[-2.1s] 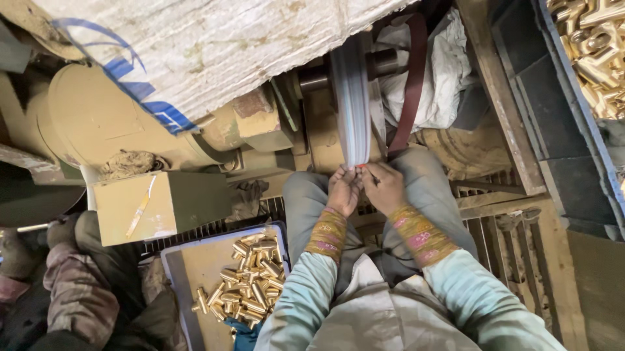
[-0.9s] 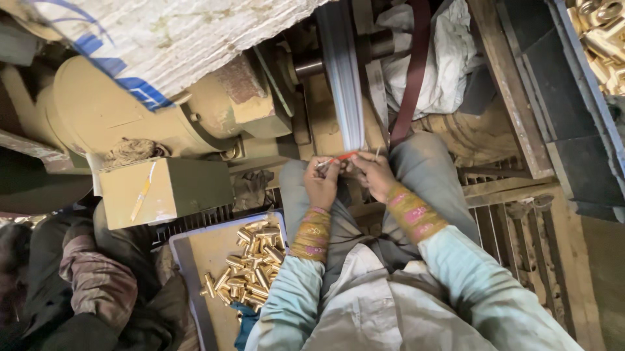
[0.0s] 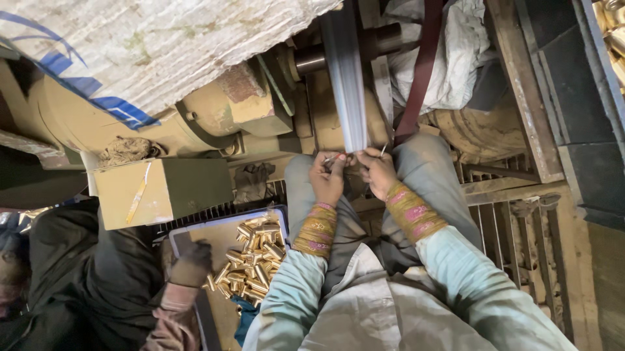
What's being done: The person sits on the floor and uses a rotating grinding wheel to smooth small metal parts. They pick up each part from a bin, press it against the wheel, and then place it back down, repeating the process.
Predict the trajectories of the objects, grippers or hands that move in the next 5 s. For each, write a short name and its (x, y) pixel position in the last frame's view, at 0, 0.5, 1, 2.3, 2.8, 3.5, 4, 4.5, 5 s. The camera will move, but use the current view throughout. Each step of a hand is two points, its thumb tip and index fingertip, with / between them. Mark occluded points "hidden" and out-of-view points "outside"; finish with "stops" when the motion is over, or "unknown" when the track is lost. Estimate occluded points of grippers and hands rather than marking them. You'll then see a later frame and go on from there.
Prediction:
thin metal tool with red handle: (352, 156) (351, 152) (350, 151) (352, 149) (364, 153) (368, 157) (364, 157) (363, 155) (370, 155)
left hand: (342, 157)/(340, 157) (343, 156)/(340, 157) (339, 155)/(337, 157) (342, 153)/(339, 157) (349, 156)/(351, 156) (358, 158)/(357, 158) (355, 157)/(355, 156) (353, 155)/(354, 156) (364, 156)/(366, 158)
right hand: (360, 154)/(356, 155) (360, 151)/(354, 155) (356, 151)/(350, 152) (359, 148)/(353, 149) (377, 154)/(372, 154) (373, 156)/(373, 153) (370, 157)/(371, 154) (368, 159)/(368, 155) (379, 157)/(378, 155)

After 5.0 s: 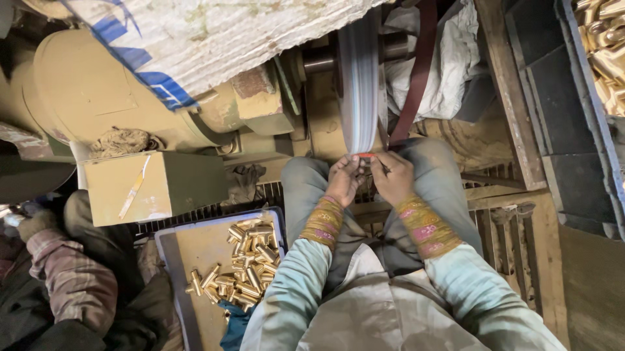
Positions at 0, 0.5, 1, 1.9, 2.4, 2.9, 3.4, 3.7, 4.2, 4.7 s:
thin metal tool with red handle: (363, 155) (359, 157) (357, 157) (358, 155) (353, 156) (406, 183) (402, 182) stops
right hand: (374, 157)/(373, 155) (368, 159)/(366, 156) (363, 160)/(362, 157) (367, 158)/(366, 156) (361, 159)/(360, 158) (424, 186)/(419, 189) (422, 185)/(415, 186) (418, 184)/(412, 185) stops

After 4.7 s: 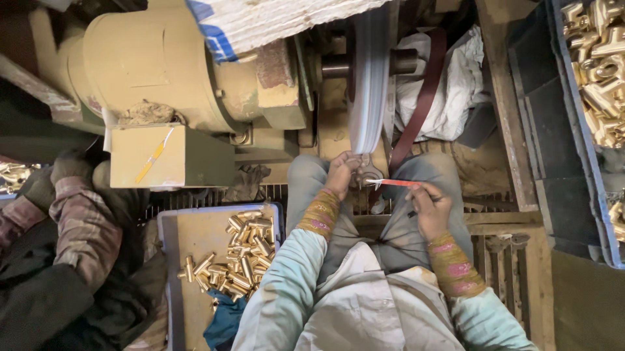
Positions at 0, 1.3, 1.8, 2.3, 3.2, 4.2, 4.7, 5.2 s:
thin metal tool with red handle: (400, 182) (345, 240) (351, 239) (357, 237) (364, 199) (350, 159) stops
left hand: (358, 161)/(360, 157) (340, 249)/(343, 238) (348, 245)/(351, 237) (350, 244)/(352, 234) (348, 201)/(351, 199) (340, 159)/(339, 159) stops
right hand: (416, 186)/(409, 188) (367, 242)/(358, 245) (376, 236)/(372, 241) (381, 232)/(377, 240) (378, 198)/(373, 203) (359, 159)/(355, 164) (359, 158)/(356, 165) (362, 157)/(356, 157)

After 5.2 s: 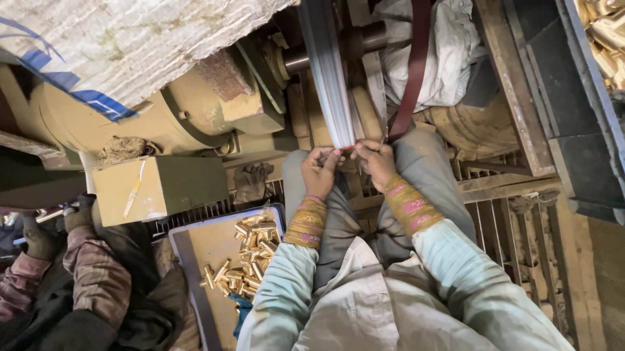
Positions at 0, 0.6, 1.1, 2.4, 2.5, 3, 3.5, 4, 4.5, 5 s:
thin metal tool with red handle: (347, 148) (341, 150) (343, 149) (343, 150) (343, 149) (346, 149) (345, 148) (343, 149) (347, 147) (359, 158)
right hand: (359, 145)/(353, 146) (350, 151)/(346, 154) (355, 148)/(351, 153) (354, 148)/(350, 152) (354, 148)/(351, 151) (359, 146)/(354, 147) (358, 146)/(353, 149) (356, 146)/(351, 151) (361, 145)/(355, 145) (369, 155)/(366, 161)

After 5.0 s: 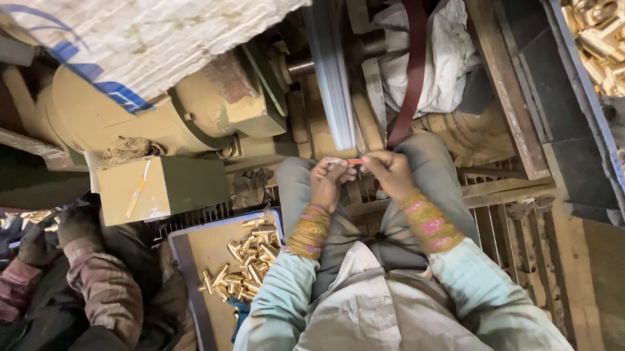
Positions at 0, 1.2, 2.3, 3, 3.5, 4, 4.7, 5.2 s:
thin metal tool with red handle: (356, 162) (368, 157) (362, 156) (370, 156) (365, 157) stops
left hand: (343, 162)/(343, 163) (354, 160)/(354, 159) (349, 157)/(348, 157) (359, 160)/(361, 159) (352, 159)/(352, 158) stops
right hand: (366, 159)/(364, 165) (372, 157)/(371, 156) (366, 157)/(365, 154) (377, 155)/(377, 155) (368, 158)/(368, 154) stops

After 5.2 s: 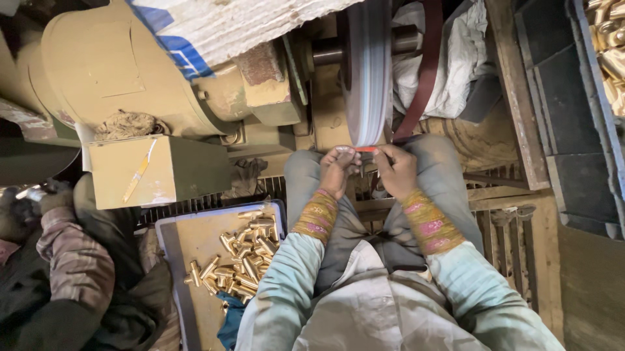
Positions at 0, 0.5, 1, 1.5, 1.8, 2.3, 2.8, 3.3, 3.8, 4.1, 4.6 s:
thin metal tool with red handle: (366, 149) (370, 149) (364, 150) (369, 150) (366, 150) (363, 151) (369, 151) (364, 151) (362, 150) (358, 153) (350, 146)
left hand: (351, 151)/(352, 151) (356, 150)/(358, 149) (351, 150)/(352, 150) (359, 152)/(361, 151) (356, 151)/(357, 152) (351, 151)/(353, 153) (361, 151)/(364, 151) (355, 151)/(356, 152) (350, 149)/(352, 152) (343, 156)/(342, 156) (339, 149)/(335, 151)
right hand: (376, 150)/(375, 149) (378, 149)/(376, 147) (373, 152)/(371, 149) (379, 150)/(378, 149) (373, 152)/(371, 149) (371, 153)/(369, 151) (377, 151)/(377, 149) (372, 152)/(369, 150) (370, 153)/(368, 150) (373, 152)/(368, 159) (358, 147)/(354, 152)

